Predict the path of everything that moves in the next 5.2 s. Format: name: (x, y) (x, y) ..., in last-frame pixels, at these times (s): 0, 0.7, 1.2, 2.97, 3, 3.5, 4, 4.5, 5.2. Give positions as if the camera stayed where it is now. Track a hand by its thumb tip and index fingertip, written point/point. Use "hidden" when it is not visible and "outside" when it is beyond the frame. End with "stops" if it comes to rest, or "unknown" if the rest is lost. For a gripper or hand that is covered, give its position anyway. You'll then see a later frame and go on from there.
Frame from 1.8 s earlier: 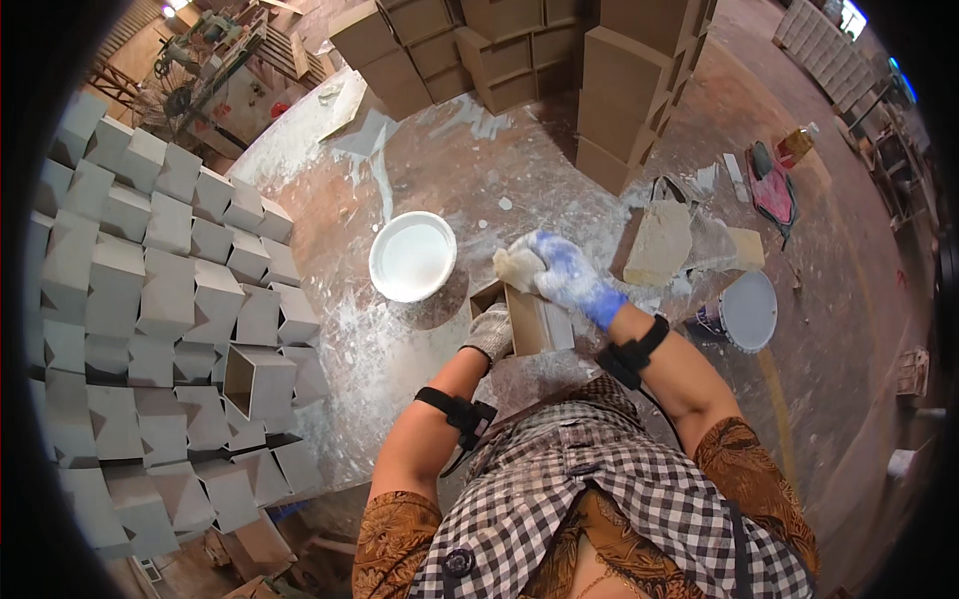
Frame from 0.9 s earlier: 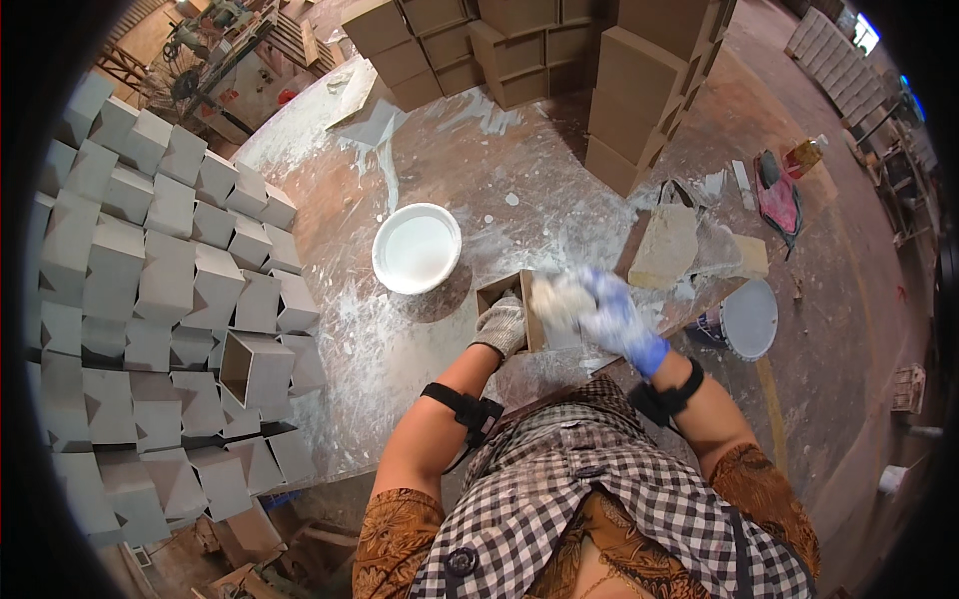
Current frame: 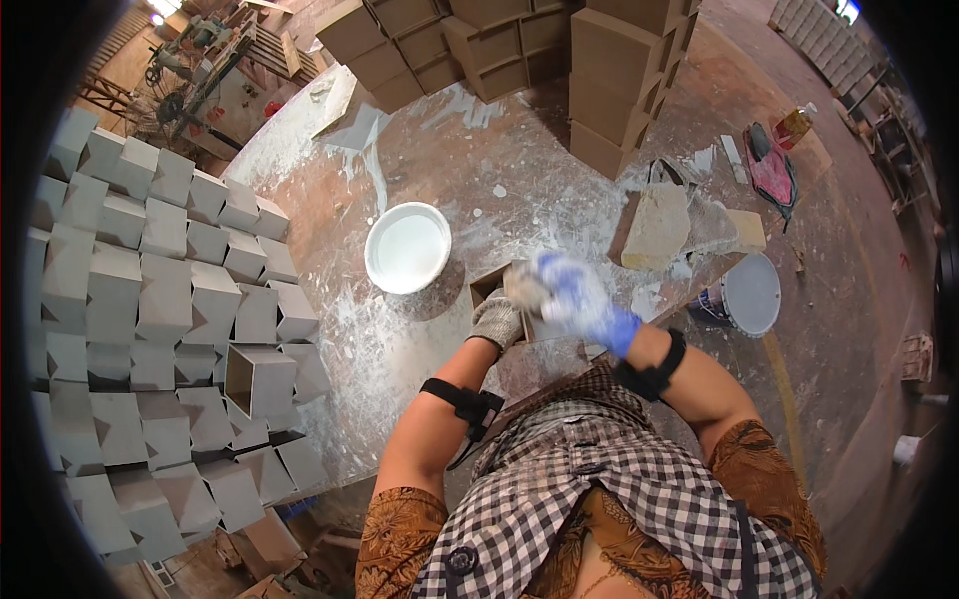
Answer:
open-ended box with white coating: (520, 305) (520, 294) (525, 306) (557, 316) (558, 316) (552, 309) (552, 304) (544, 281) (551, 282)
crumpled off-white rag: (526, 285) (532, 322) (550, 262) (602, 316) (601, 297) (600, 366) (600, 333) (629, 331) (614, 321)
left hand: (532, 307)/(520, 295) (530, 316)/(515, 300) (526, 307)/(513, 298) (571, 337)/(568, 307) (572, 337)/(569, 307) (572, 332)/(567, 305) (572, 326)/(565, 301) (580, 259)/(546, 266) (578, 293)/(554, 263)
right hand: (532, 298)/(529, 289) (542, 338)/(533, 326) (562, 274)/(553, 252) (607, 324)/(606, 306) (608, 312)/(605, 286) (616, 370)/(600, 351) (611, 347)/(603, 329) (638, 346)/(636, 318) (622, 334)/(621, 307)

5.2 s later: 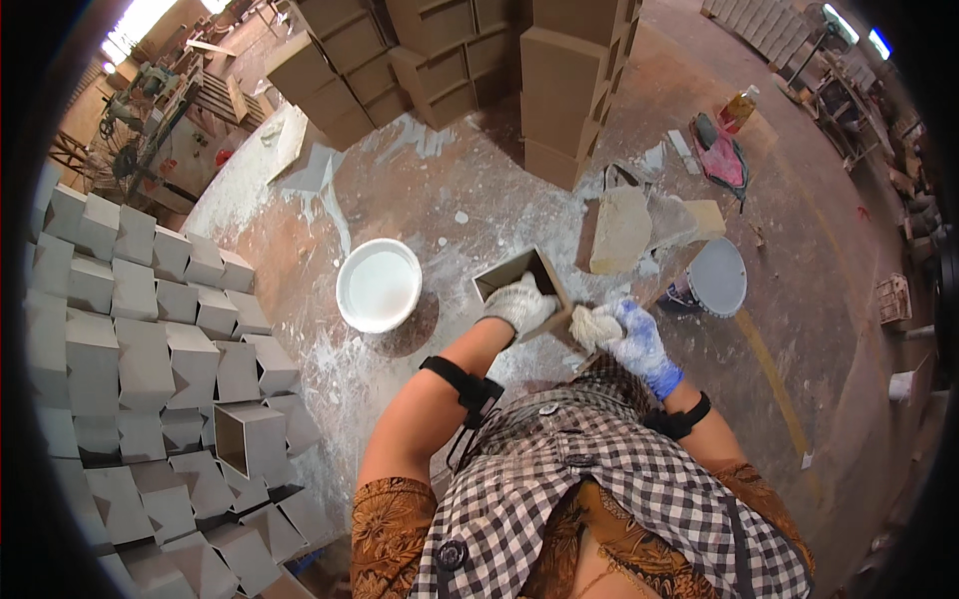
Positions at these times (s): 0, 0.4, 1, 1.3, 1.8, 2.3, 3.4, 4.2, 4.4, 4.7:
open-ended box with white coating: (526, 298) (534, 289) (535, 285) (534, 282) (528, 284) (515, 313) (514, 314) (507, 296) (519, 302) (515, 297)
crumpled off-white rag: (593, 326) (596, 275) (548, 242) (590, 269) (600, 281) (574, 275) (558, 367) (592, 300) (585, 302) (578, 305)
left hand: (553, 305)/(526, 279) (543, 302)/(543, 282) (546, 304)/(543, 284) (542, 301)/(542, 286) (537, 298)/(529, 281) (526, 336)/(527, 314) (535, 336)/(531, 308) (516, 273)/(516, 274) (527, 303)/(522, 281) (520, 326)/(524, 293)
right hand: (603, 337)/(598, 312) (603, 286)/(594, 264) (560, 239)/(550, 236) (598, 274)/(590, 260) (608, 289)/(605, 264) (580, 287)/(584, 256) (571, 373)/(557, 353) (605, 312)/(596, 281) (599, 316)/(589, 287) (587, 319)/(580, 290)

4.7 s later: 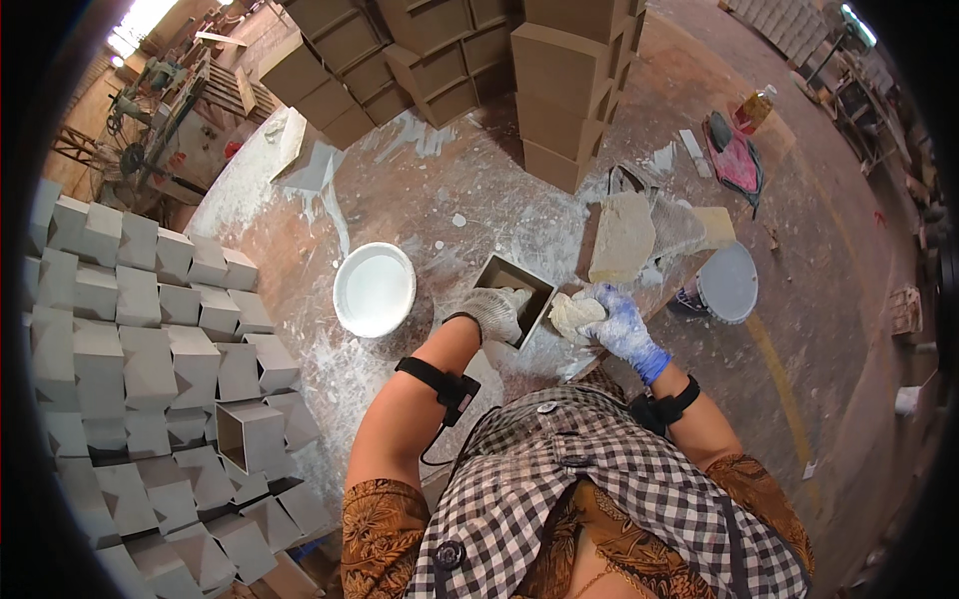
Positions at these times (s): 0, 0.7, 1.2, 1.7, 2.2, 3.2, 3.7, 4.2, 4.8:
open-ended box with white coating: (512, 304) (508, 307) (509, 306) (510, 306) (510, 313) (496, 313) (427, 341) (444, 357) (509, 355)
crumpled off-white rag: (575, 316) (549, 292) (543, 318) (542, 339) (577, 320) (611, 320) (589, 313) (573, 320) (556, 239)
left hand: (516, 334)/(522, 299) (530, 330)/(520, 297) (540, 330)/(524, 292) (531, 323)/(522, 292) (532, 310)/(524, 290) (527, 360)/(505, 354) (397, 395)/(406, 373) (412, 391)/(423, 379) (514, 399)/(503, 387)
right hand: (584, 331)/(579, 301) (560, 304)/(562, 276) (550, 335)/(545, 310) (548, 354)/(542, 331) (589, 335)/(582, 300) (614, 333)/(618, 302) (596, 324)/(595, 292) (586, 334)/(581, 300) (548, 235)/(557, 225)

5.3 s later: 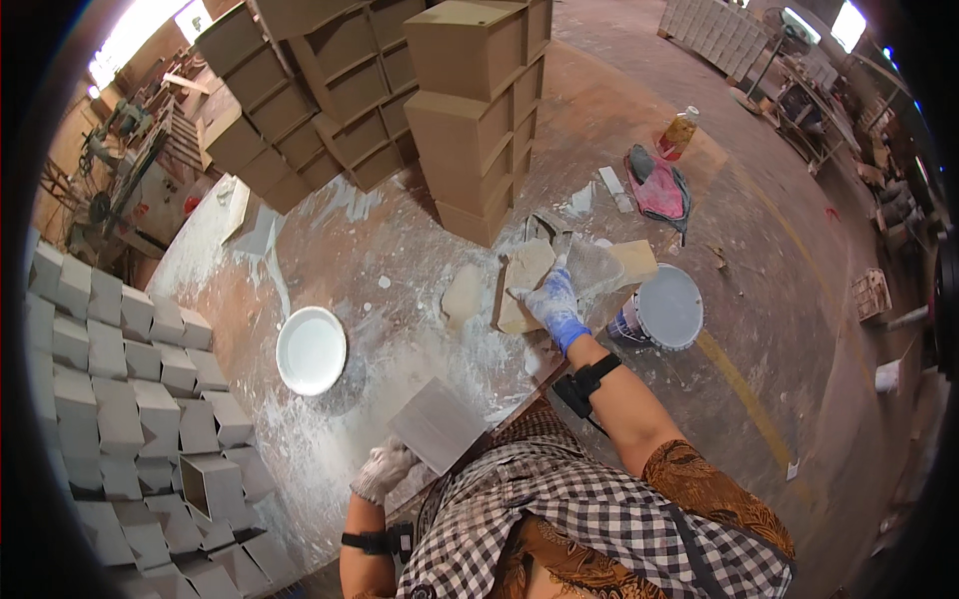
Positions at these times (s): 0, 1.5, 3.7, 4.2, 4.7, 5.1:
open-ended box with white coating: (437, 427) (457, 406) (508, 405) (488, 395) stops
large yellowish sponge: (524, 282) (508, 427) (527, 356) (526, 404) (512, 394) (540, 347)
left hand: (419, 455)/(421, 444) (468, 418)/(471, 404) (508, 413)/(503, 400) (499, 417)/(491, 403) (488, 422)/(484, 412) (486, 412)/(485, 394)
right hand: (519, 286)/(554, 254) (529, 434)/(502, 410) (555, 366)/(542, 332) (556, 396)/(534, 383) (535, 399)/(514, 373) (559, 356)/(544, 322)

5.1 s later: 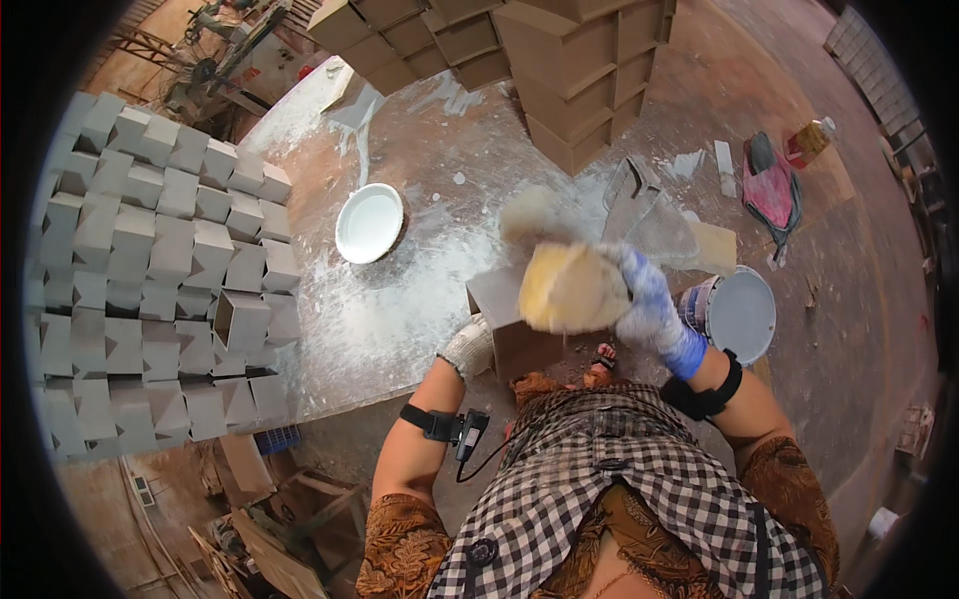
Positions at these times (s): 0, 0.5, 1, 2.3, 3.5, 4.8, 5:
open-ended box with white coating: (514, 319) (506, 294) (519, 307) (524, 305) (522, 308) (530, 298) (528, 296)
crumpled off-white rag: (532, 214) (532, 214) hidden (541, 222) (512, 249) (493, 243) (525, 337)
large yellowish sponge: (571, 289) (516, 315) (513, 229) (634, 217) stops
left hand: (512, 333)/(519, 315) (516, 316)/(518, 301) (511, 326)/(514, 315) (516, 327)/(514, 316) (524, 327)/(520, 315) (535, 319)/(532, 310) (537, 326)/(536, 320)
right hand: (584, 306)/(584, 264) (524, 315)/(510, 290) (534, 233)/(524, 203) (531, 197)/(543, 199) (521, 264)/(524, 249) (520, 252)/(530, 262) (528, 303)/(540, 306)

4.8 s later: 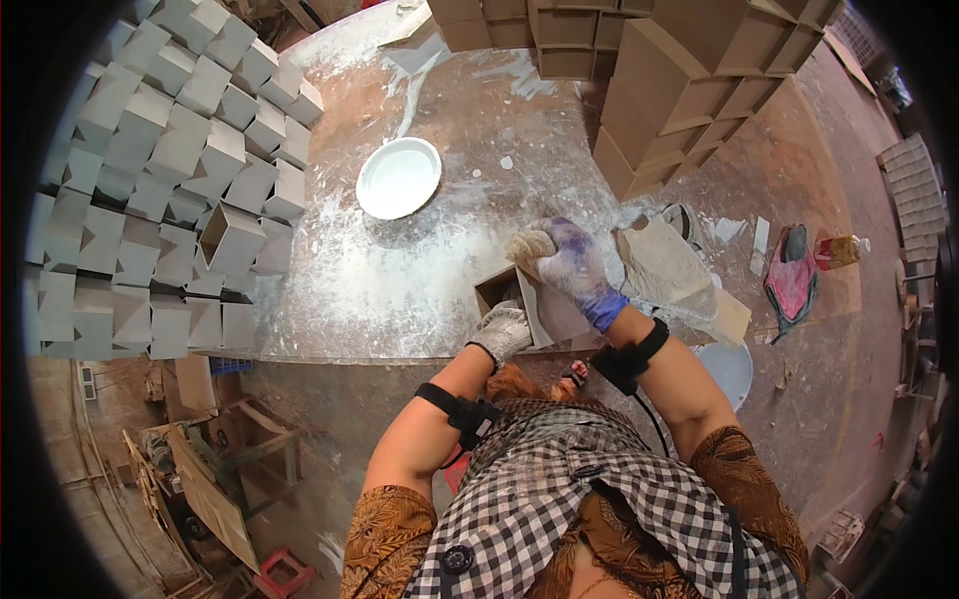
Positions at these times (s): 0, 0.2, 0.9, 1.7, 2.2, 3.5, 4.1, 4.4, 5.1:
open-ended box with white coating: (533, 305) (529, 302) (532, 303) (528, 309) (521, 307) (522, 304) (518, 301) (511, 303) (509, 299)
crumpled off-white rag: (529, 252) (534, 355) (544, 300) (544, 267) (538, 248) (598, 211) (603, 222) (606, 230) (606, 230)
large yellowish sponge: (664, 265) (664, 265) (664, 265) (664, 265) (664, 265) (664, 265) (603, 229) (539, 277) (563, 334)
left hand: (534, 329)/(532, 317) (531, 334)/(530, 327) (537, 310)/(534, 313) (520, 334)/(522, 319) (515, 332)/(518, 318) (514, 329)/(510, 317) (504, 328)/(514, 311) (513, 320)/(519, 300) (513, 320)/(513, 304)
right hand: (555, 269)/(560, 281) (546, 322)/(555, 327) (553, 295)/(573, 305) (557, 287)/(565, 266) (551, 259)/(542, 243) (587, 232)/(612, 192) (595, 266)/(630, 199) (554, 303)/(560, 263) (577, 360)/(579, 322)

